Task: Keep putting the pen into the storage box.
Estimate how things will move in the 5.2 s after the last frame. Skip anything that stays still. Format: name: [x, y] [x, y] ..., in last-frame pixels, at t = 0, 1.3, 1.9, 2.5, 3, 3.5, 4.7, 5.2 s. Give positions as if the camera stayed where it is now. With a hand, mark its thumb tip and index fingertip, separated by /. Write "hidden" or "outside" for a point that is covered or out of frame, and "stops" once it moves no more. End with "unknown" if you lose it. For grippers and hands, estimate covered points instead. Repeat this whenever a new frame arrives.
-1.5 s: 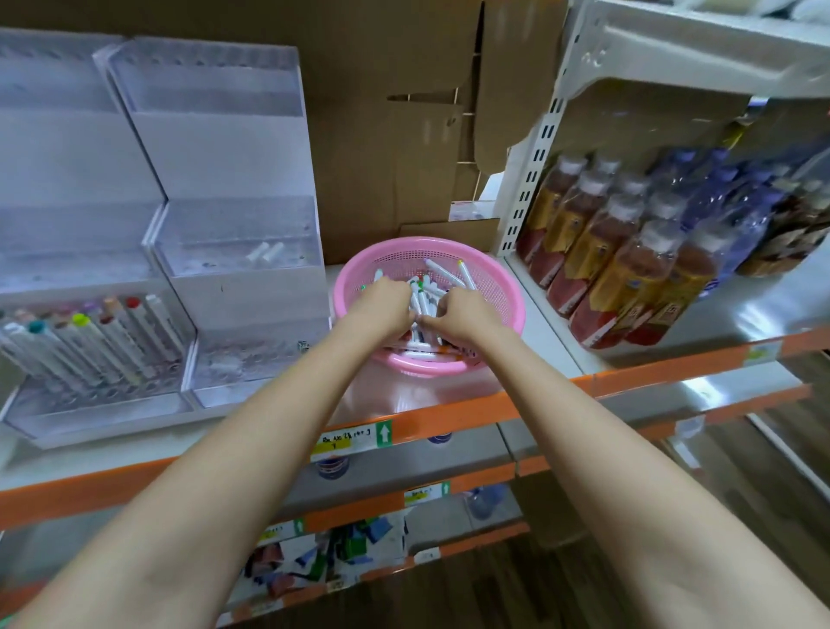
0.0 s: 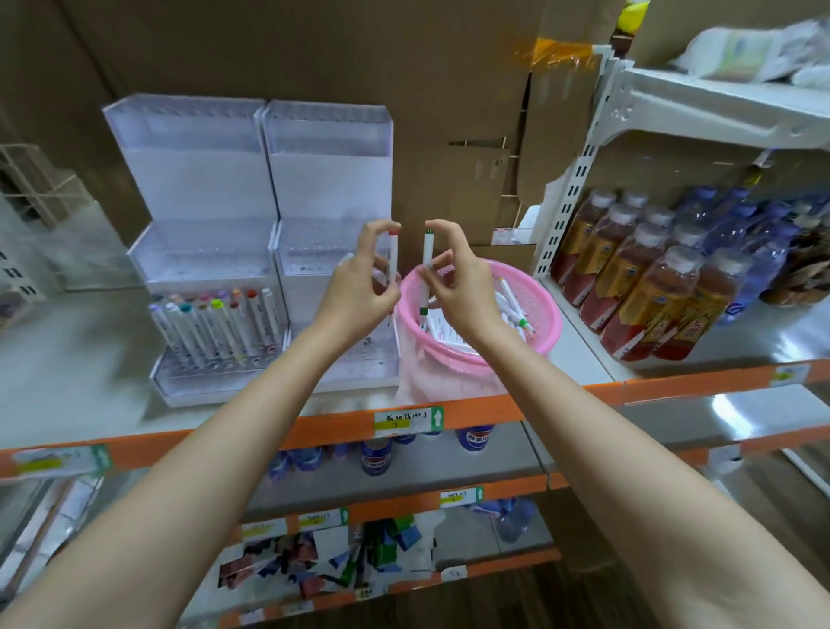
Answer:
white marker with red cap: [393, 259] [239, 288] [242, 304] [247, 317] [254, 330] stops
white marker with dark green cap: [427, 275] [271, 285] [266, 288] [273, 294] [272, 298] [272, 302] [270, 324] [271, 326]
left hand: [398, 280]/[398, 227] [244, 283]/[230, 252] [246, 287]/[234, 263] [247, 296]/[235, 279] [254, 306]/[252, 298] [246, 314]/[245, 306] [224, 328]/[242, 299] [228, 320]/[243, 303]
right hand: [422, 267]/[428, 224] [262, 279]/[257, 249] [255, 274]/[254, 247] [265, 283]/[264, 256] [265, 285]/[268, 262] [268, 286]/[267, 264] [266, 306]/[267, 307] [269, 324]/[259, 298]

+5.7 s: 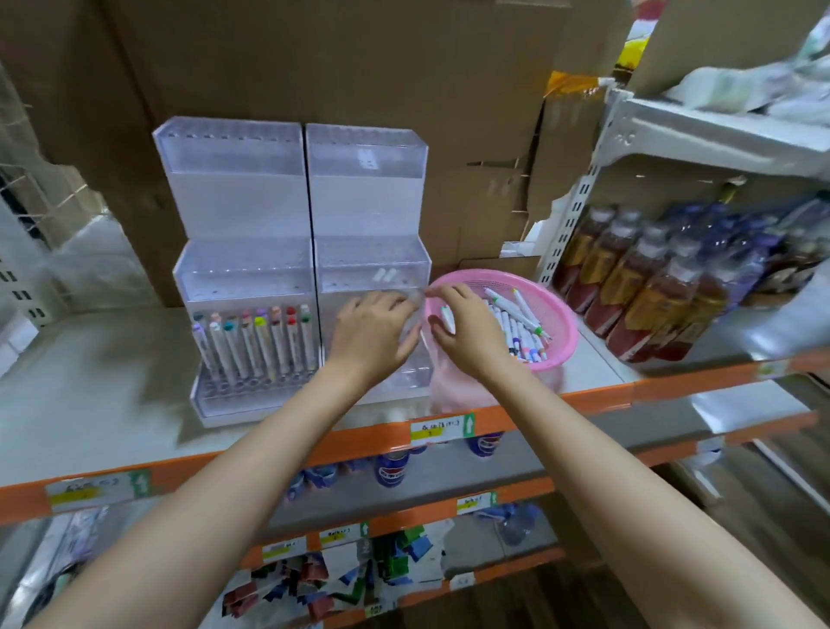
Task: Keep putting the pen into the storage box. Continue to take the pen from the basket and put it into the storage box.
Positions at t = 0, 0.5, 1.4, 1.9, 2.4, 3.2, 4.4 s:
white marker with orange cap: hidden hidden hidden hidden [490, 310] [429, 286] [179, 328]
white marker with orange cap: hidden hidden hidden hidden [500, 316] [448, 290] [225, 317]
left hand: [416, 325]/[412, 314] [474, 352]/[470, 344] [491, 322]/[467, 322] [493, 337]/[478, 331] [486, 313]/[485, 309] [428, 287]/[428, 266] [188, 326]/[172, 309]
right hand: [433, 318]/[428, 294] [519, 330]/[510, 314] [496, 333]/[498, 321] [504, 321]/[516, 330] [500, 320]/[506, 323] [446, 303]/[446, 277] [216, 322]/[230, 299]

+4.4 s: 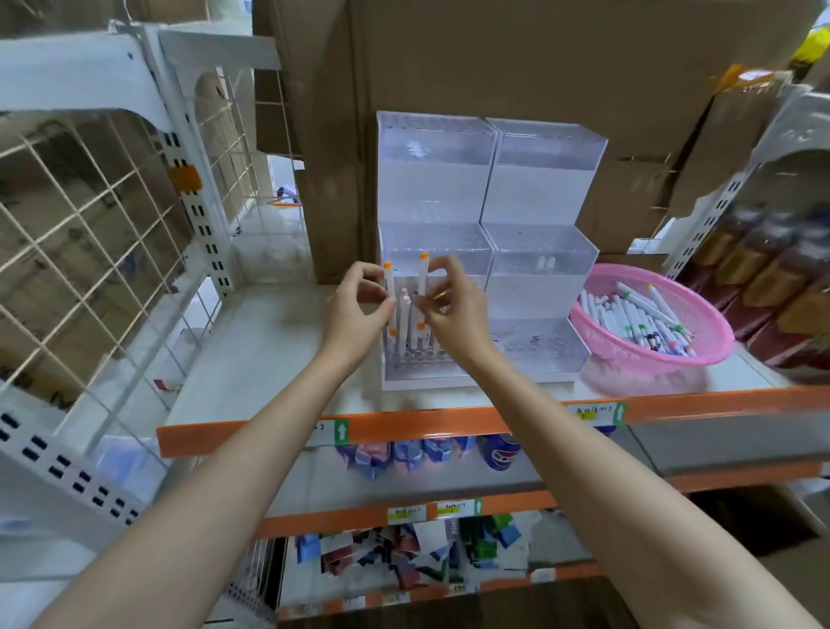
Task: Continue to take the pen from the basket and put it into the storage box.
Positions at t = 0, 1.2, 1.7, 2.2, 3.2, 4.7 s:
white marker with orange cap: [390, 298] [393, 337] [391, 337] [391, 338] hidden [393, 334]
white marker with orange cap: [421, 292] [408, 308] [405, 317] [402, 326] [402, 329] [408, 331]
left hand: [397, 296]/[388, 281] [398, 329]/[395, 322] [399, 320]/[392, 314] [395, 323]/[390, 317] [384, 340]/[398, 286] [510, 321]/[504, 272]
right hand: [414, 295]/[428, 275] [403, 311]/[415, 293] [407, 309]/[413, 300] [403, 318]/[410, 311] [409, 321]/[413, 320] [507, 316]/[509, 275]

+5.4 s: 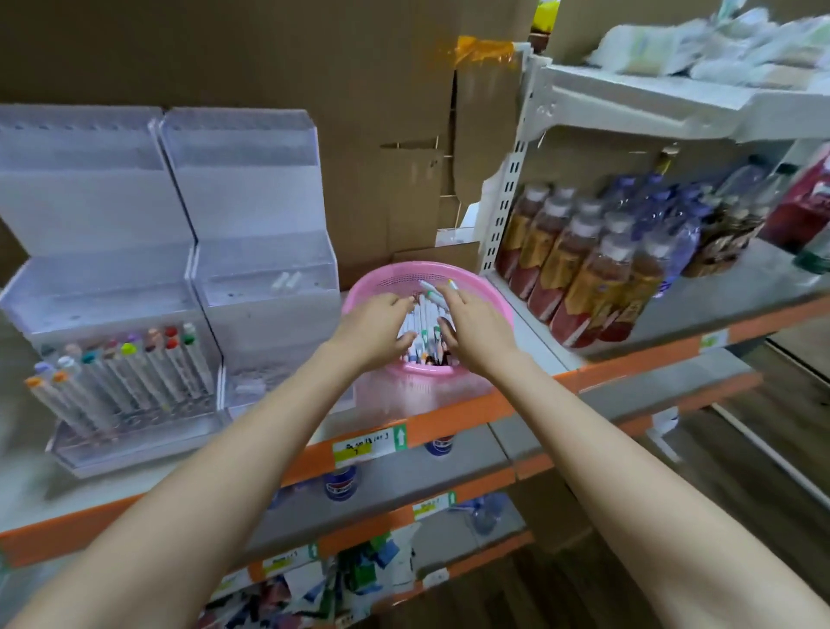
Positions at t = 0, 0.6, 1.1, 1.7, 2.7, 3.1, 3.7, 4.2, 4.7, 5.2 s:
white marker with green cap: hidden hidden hidden [416, 304] [271, 304] [121, 336] [68, 352] [71, 371] [76, 385] [86, 397]
white marker with green cap: hidden hidden hidden [427, 343] [308, 299] [180, 315] [107, 334] [94, 348] [102, 366] [99, 371]
left hand: [412, 329]/[411, 299] [406, 326]/[404, 317] [407, 327]/[404, 309] [407, 318]/[406, 313] [277, 295]/[276, 248] [120, 323]/[113, 280] [73, 344]/[65, 303] [73, 345]/[65, 322] [68, 354]/[61, 339] [77, 371]/[74, 364]
right hand: [442, 317]/[433, 283] [436, 311]/[440, 316] [421, 334]/[425, 311] [428, 317]/[442, 323] [318, 315]/[290, 250] [185, 321]/[158, 261] [115, 338]/[87, 279] [93, 344]/[83, 298] [100, 354]/[91, 317] [97, 358]/[92, 320]

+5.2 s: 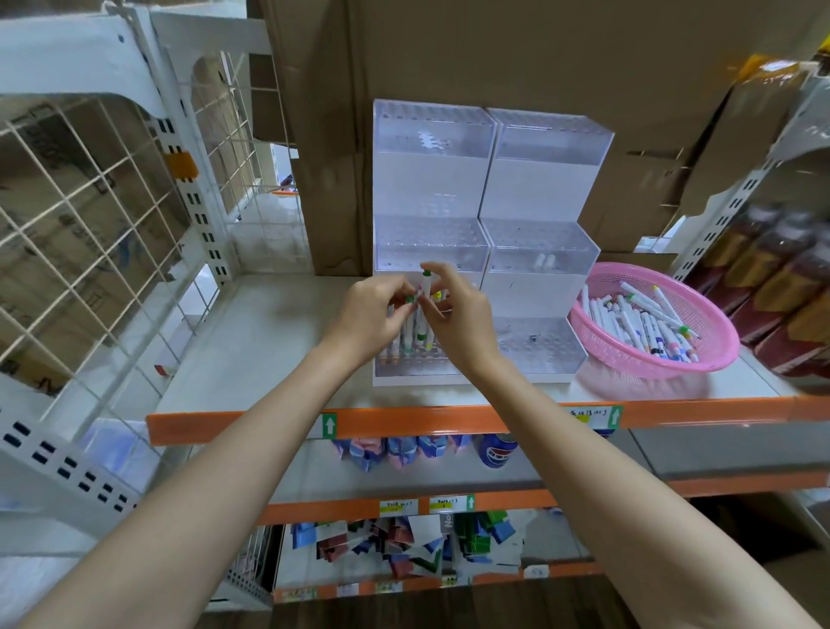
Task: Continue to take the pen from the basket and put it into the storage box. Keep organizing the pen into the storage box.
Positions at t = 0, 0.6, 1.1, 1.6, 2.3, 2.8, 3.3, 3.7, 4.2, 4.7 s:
white marker with green cap: [423, 306] [425, 310] [421, 320] [421, 324] [421, 327] [430, 327] stops
left hand: [413, 303]/[411, 297] [402, 318]/[404, 305] [391, 321]/[405, 300] [392, 321]/[408, 297] [390, 323]/[406, 297] [417, 320]/[424, 295] [575, 326]/[584, 291] [634, 319]/[624, 310] [597, 311]/[597, 310] [608, 322]/[603, 301]
right hand: [421, 296]/[424, 267] [427, 298]/[426, 271] [424, 306]/[422, 286] [423, 309]/[430, 295] [426, 310]/[429, 308] [440, 328]/[438, 291] [584, 336]/[584, 298] [655, 326]/[650, 305] [629, 327]/[640, 326] [635, 328]/[642, 333]

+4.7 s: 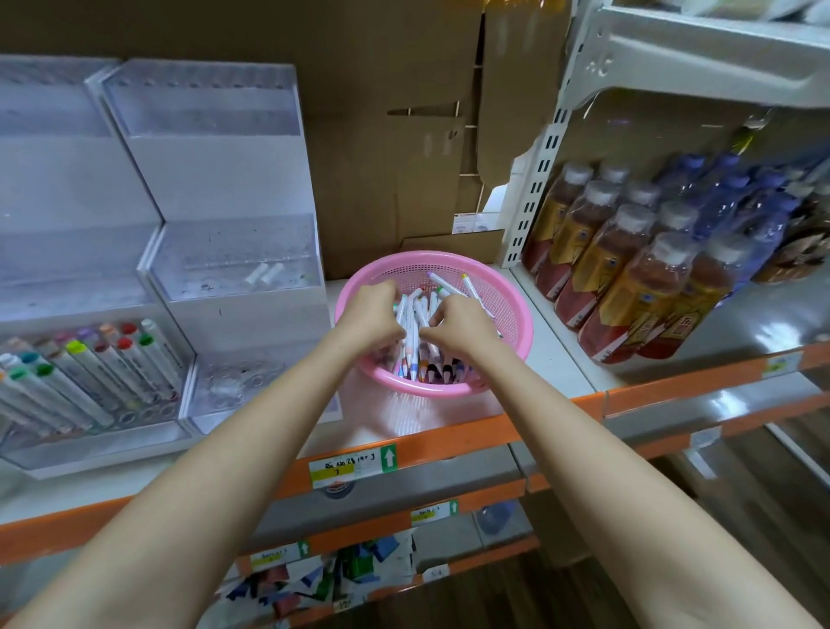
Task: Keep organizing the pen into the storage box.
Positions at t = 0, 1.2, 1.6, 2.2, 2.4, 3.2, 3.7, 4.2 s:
white marker with teal cap: [402, 315] [212, 312] [60, 330] [25, 348] [37, 361] [45, 378] [47, 401] [59, 411]
white marker with gray cap: [418, 327] [272, 315] [131, 336] [88, 342] [86, 344] [82, 351] [83, 361] [93, 367]
left hand: [396, 331]/[396, 303] [226, 316]/[200, 238] [71, 320]/[33, 269] [40, 339]/[21, 293] [55, 346]/[32, 309] [56, 349]/[32, 342] [68, 369]/[52, 358] [72, 390]/[54, 370]
right hand: [431, 334]/[440, 338] [263, 321]/[273, 294] [127, 344]/[133, 324] [82, 348]/[98, 335] [77, 350]/[93, 320] [81, 352]/[65, 302] [87, 352]/[68, 313] [95, 357]/[82, 320]

